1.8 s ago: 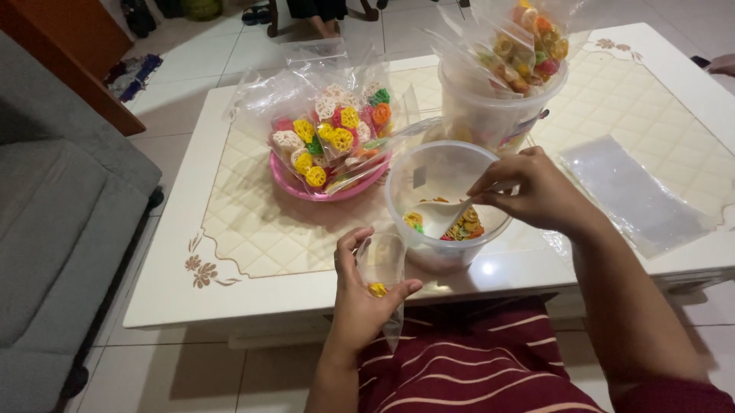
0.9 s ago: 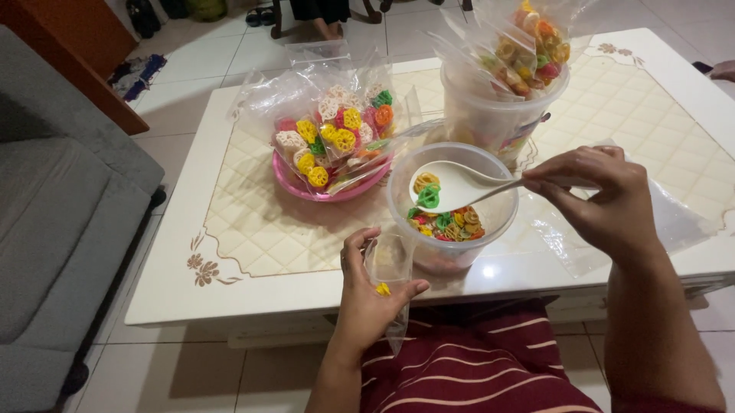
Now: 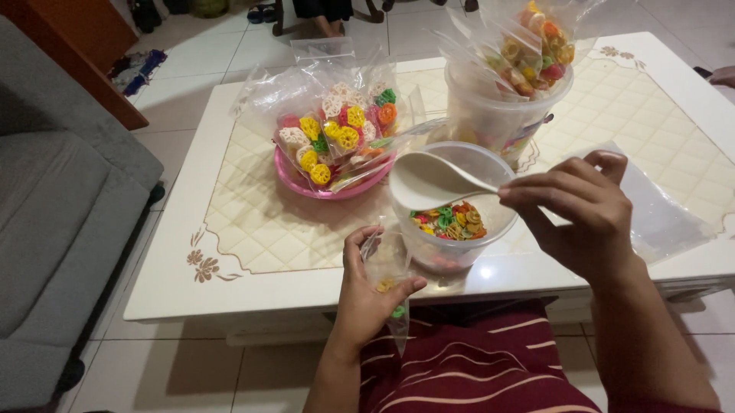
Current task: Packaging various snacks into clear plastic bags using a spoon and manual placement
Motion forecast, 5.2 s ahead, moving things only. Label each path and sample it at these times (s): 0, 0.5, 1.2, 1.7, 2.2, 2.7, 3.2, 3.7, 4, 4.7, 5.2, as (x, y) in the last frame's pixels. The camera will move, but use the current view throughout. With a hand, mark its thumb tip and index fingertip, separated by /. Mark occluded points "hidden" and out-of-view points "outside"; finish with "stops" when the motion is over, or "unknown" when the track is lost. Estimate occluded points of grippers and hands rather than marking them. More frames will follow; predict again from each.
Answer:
white plastic spoon: (442, 182) (452, 214) (451, 218) (454, 207) (457, 204) (458, 202) (448, 200) (432, 200) (422, 199) (443, 214) (450, 204)
right hand: (504, 189)/(504, 203) (472, 198)/(467, 204) (477, 201)/(473, 204) (506, 194)/(501, 186) (511, 193)/(507, 186) (513, 193)/(512, 187) (508, 190)/(503, 183) (493, 194)/(490, 191) (483, 200)/(478, 201) (461, 194)/(457, 200) (499, 199)/(494, 193)

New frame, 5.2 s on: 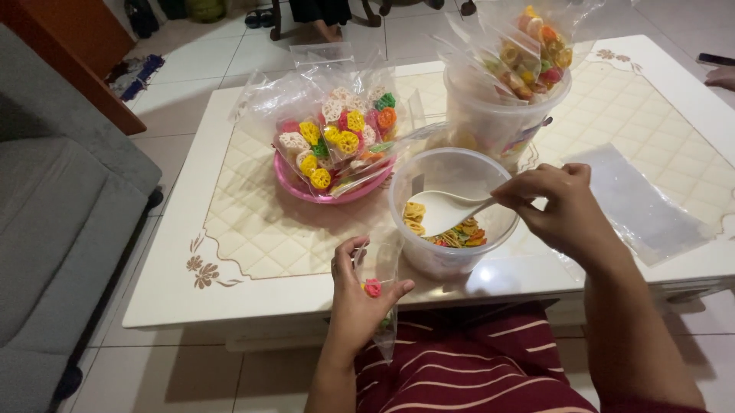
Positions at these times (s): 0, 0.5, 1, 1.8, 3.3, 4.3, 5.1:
white plastic spoon: (450, 209) (464, 193) (424, 214) (422, 205) (439, 207) (456, 215) (485, 169)
small clear plastic snack bag: (382, 294) (384, 293) (381, 295) (379, 296) (379, 292) (339, 269) (417, 297)
left hand: (410, 285)/(368, 242) (415, 285)/(371, 241) (413, 286)/(368, 242) (409, 285)/(365, 243) (406, 284)/(365, 242) (346, 265)/(297, 228) (369, 294)/(379, 211)
right hand: (499, 203)/(494, 197) (521, 193)/(515, 188) (486, 209)/(482, 209) (479, 200)/(477, 203) (483, 197)/(478, 189) (495, 211)/(490, 209) (464, 338)/(417, 264)

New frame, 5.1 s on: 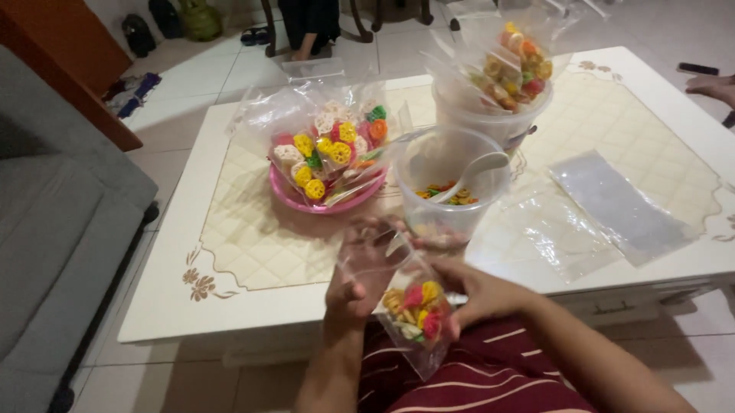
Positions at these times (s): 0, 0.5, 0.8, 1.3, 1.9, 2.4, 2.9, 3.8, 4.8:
small clear plastic snack bag: (408, 301) (431, 244) (419, 249) (435, 260) (423, 266) (428, 268) (431, 273) (408, 274) (398, 280)
left hand: (361, 297)/(369, 218) (394, 281)/(409, 237) (424, 271)/(410, 244) (431, 281)/(420, 257) (426, 265)/(424, 271) (432, 285)/(421, 263) (431, 294)/(425, 268) (419, 288)/(411, 275) (402, 275)/(398, 274)
right hand: (454, 340)/(408, 269) (427, 285)/(430, 264) (427, 293)/(424, 260) (433, 270)/(434, 257) (431, 268)/(430, 259) (443, 271)/(439, 267) (474, 244)/(443, 236) (418, 287)/(416, 274) (402, 288)/(406, 285)

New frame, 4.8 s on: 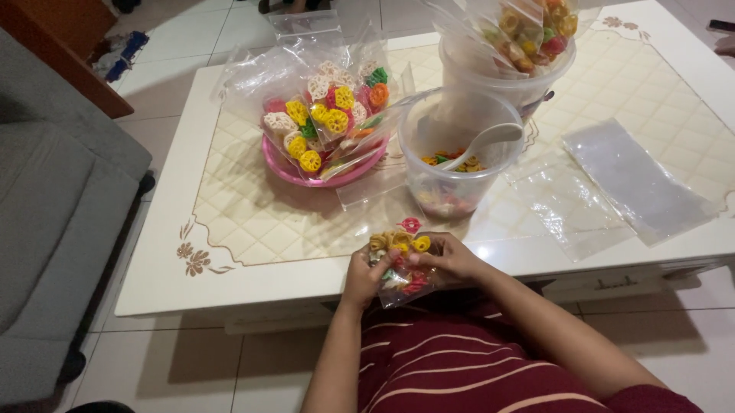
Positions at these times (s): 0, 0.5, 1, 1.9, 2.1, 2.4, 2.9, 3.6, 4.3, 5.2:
small clear plastic snack bag: (399, 252) (401, 256) (405, 264) (407, 266) (407, 264) (399, 240) (401, 235) (394, 227) (397, 237) (400, 251)
left hand: (403, 247)/(399, 246) (404, 241)/(400, 261) (405, 249)/(399, 251) (410, 252)/(402, 250) (409, 245)/(402, 245) (398, 221)/(398, 233) (414, 250)/(401, 242) (414, 264)/(401, 243) (411, 253)/(406, 248) (410, 254)/(405, 250)
right hand: (402, 261)/(407, 258) (406, 258)/(406, 256) (402, 253)/(409, 256) (410, 252)/(411, 251) (408, 248)/(412, 251) (412, 254)/(410, 252) (412, 255)/(413, 252) (411, 258)/(419, 247) (416, 251)/(414, 246) (406, 259)/(413, 258)

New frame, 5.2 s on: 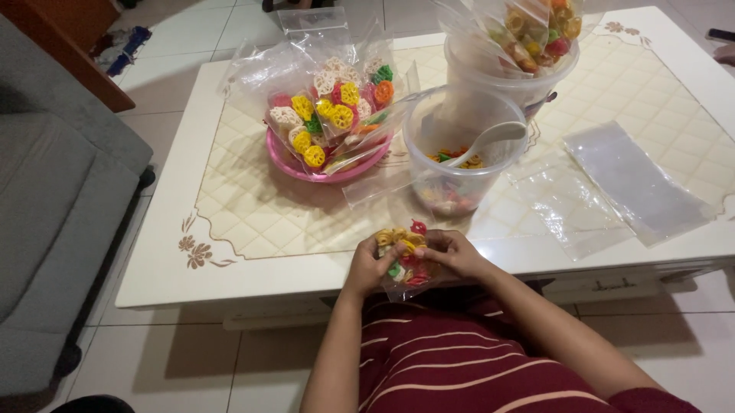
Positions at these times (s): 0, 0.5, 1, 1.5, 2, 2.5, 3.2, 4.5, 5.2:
small clear plastic snack bag: (402, 247) (408, 255) (407, 259) (404, 246) (404, 237) (398, 232) (401, 230) (405, 244) (408, 257)
left hand: (412, 250)/(407, 246) (415, 246)/(408, 260) (413, 249)/(403, 257) (418, 256)/(407, 246) (410, 255)/(402, 234) (412, 261)/(395, 235) (419, 267)/(399, 226) (416, 252)/(408, 248) (414, 245)/(407, 250)
right hand: (408, 254)/(415, 254) (410, 253)/(414, 252) (414, 244)/(412, 245) (416, 248)/(421, 244) (414, 253)/(417, 238) (417, 264)/(413, 230) (419, 246)/(417, 238) (413, 253)/(417, 248) (412, 251)/(418, 252)

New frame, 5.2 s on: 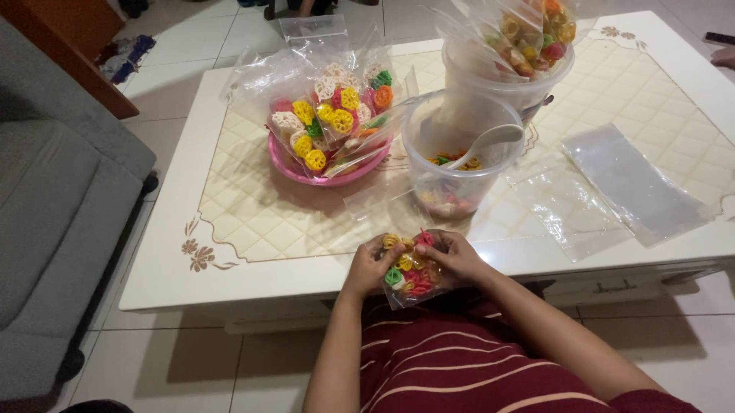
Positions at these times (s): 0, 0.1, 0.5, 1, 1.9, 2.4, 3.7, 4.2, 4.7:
small clear plastic snack bag: (408, 260) (409, 261) (409, 260) (417, 270) (417, 272) (417, 273) (418, 275) (419, 276) (420, 284)
left hand: (414, 248)/(407, 253) (413, 249)/(407, 253) (410, 246)/(405, 246) (415, 248)/(412, 253) (415, 250)/(412, 254) (413, 250)/(409, 256) (414, 250)/(410, 255) (413, 251)/(406, 254) (385, 232)/(391, 241)
right hand: (412, 254)/(418, 256) (411, 255)/(418, 254) (413, 254)/(417, 253) (415, 252)/(412, 244) (416, 253)/(411, 243) (416, 252)/(411, 241) (417, 251)/(412, 239) (413, 264)/(413, 247) (411, 270)/(407, 256)

